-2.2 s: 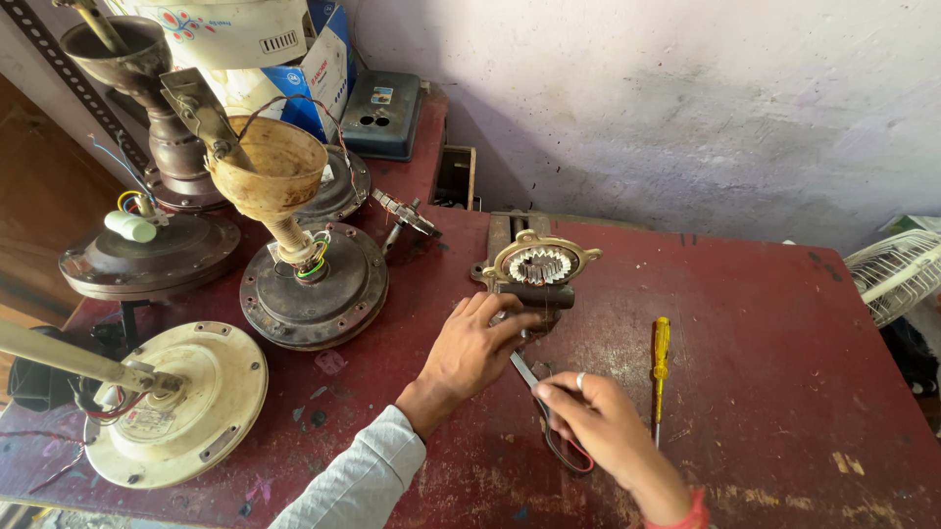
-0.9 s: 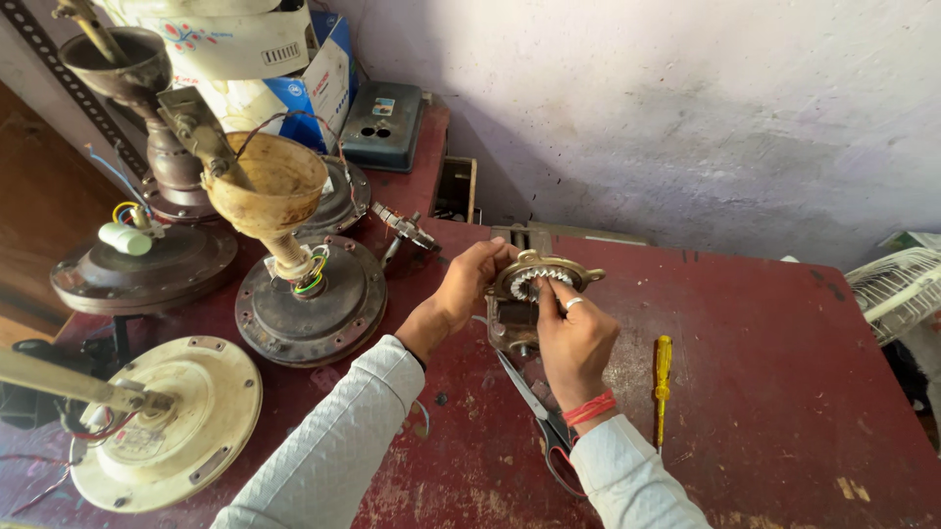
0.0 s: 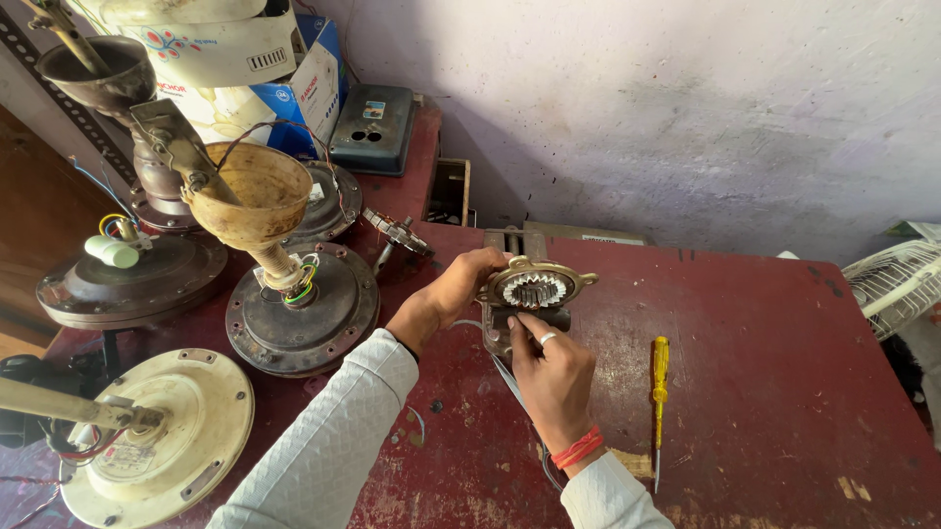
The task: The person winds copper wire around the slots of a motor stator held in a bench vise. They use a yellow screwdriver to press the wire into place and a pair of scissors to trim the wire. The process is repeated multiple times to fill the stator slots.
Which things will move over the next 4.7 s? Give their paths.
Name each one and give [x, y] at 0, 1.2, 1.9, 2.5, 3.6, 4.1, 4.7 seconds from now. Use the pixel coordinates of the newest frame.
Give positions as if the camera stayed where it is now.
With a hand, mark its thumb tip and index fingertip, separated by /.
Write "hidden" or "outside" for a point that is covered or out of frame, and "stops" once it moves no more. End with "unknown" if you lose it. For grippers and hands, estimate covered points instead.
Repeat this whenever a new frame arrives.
thin copper wire: [515, 313] [536, 322] [549, 333] [539, 319] [543, 317] [547, 330] [544, 337]
left hand: [501, 254]/[523, 269] [523, 317]/[520, 283] [520, 322]/[520, 283] [521, 313]/[519, 282] stops
right hand: [514, 326]/[520, 315] [536, 334]/[539, 330] [556, 362]/[558, 362] [536, 336]/[541, 338] [542, 331]/[544, 339] [547, 348]/[548, 360] [545, 358]/[549, 372]

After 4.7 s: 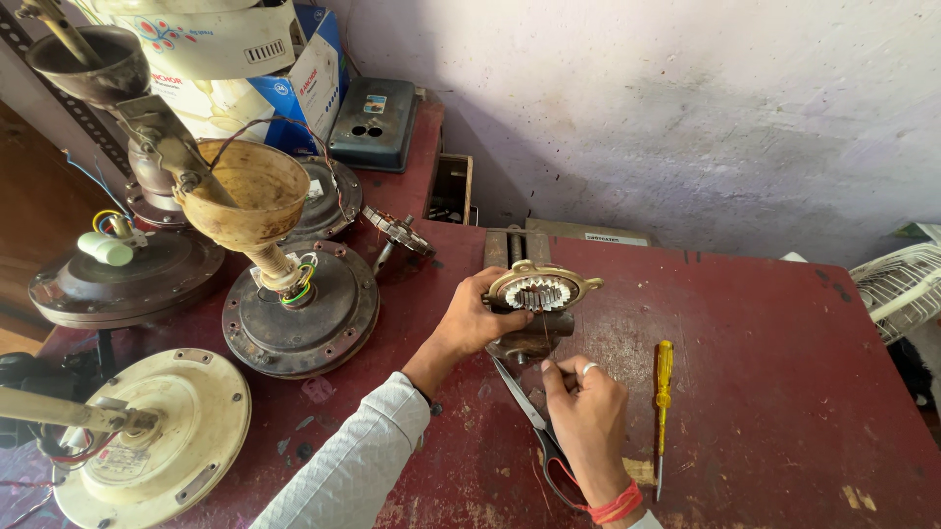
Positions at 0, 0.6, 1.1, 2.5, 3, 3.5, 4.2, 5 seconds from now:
thin copper wire: [547, 342] [534, 310] [535, 310] [535, 317] [540, 356] [539, 351] [524, 392] [538, 327]
left hand: [529, 320]/[529, 288] [531, 314]/[529, 287] [531, 316]/[525, 266] [532, 318]/[532, 276] [532, 316]/[525, 290] [532, 315]/[526, 292] [486, 331]/[487, 283] [494, 343]/[503, 315]
right hand: [548, 364]/[551, 377] [541, 309]/[561, 291] [542, 311]/[560, 269] [540, 319]/[551, 292] [532, 391]/[532, 381] outside/[533, 517] [525, 386]/[540, 373] [558, 331]/[563, 326]

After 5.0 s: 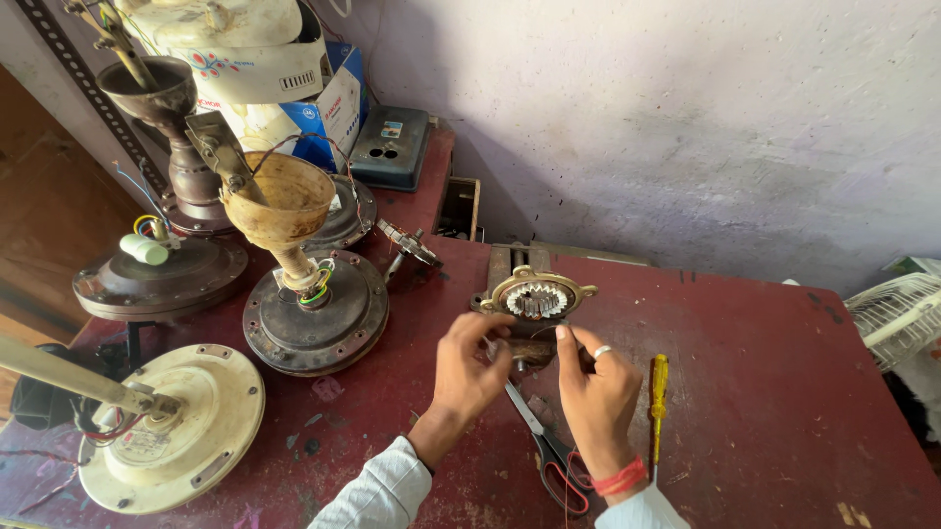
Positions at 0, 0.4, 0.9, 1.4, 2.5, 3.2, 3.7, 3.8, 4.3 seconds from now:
thin copper wire: [541, 329] [535, 299] [535, 302] [526, 318] [544, 326] [555, 352] [555, 355] [553, 359] [531, 321]
left hand: [499, 343]/[509, 317] [486, 262]/[519, 278] [520, 256]/[535, 295] [506, 261]/[531, 284] [525, 325]/[530, 297] [532, 328]/[530, 297] [528, 324]/[531, 293] [528, 324]/[530, 293] [527, 321]/[530, 282]
right hand: [559, 332]/[564, 328] [543, 302]/[548, 296] [548, 307]/[556, 298] [523, 329]/[528, 321] [543, 338]/[547, 338] [563, 383]/[564, 388] [563, 391]/[563, 389] [557, 390]/[560, 388] [535, 324]/[567, 270]

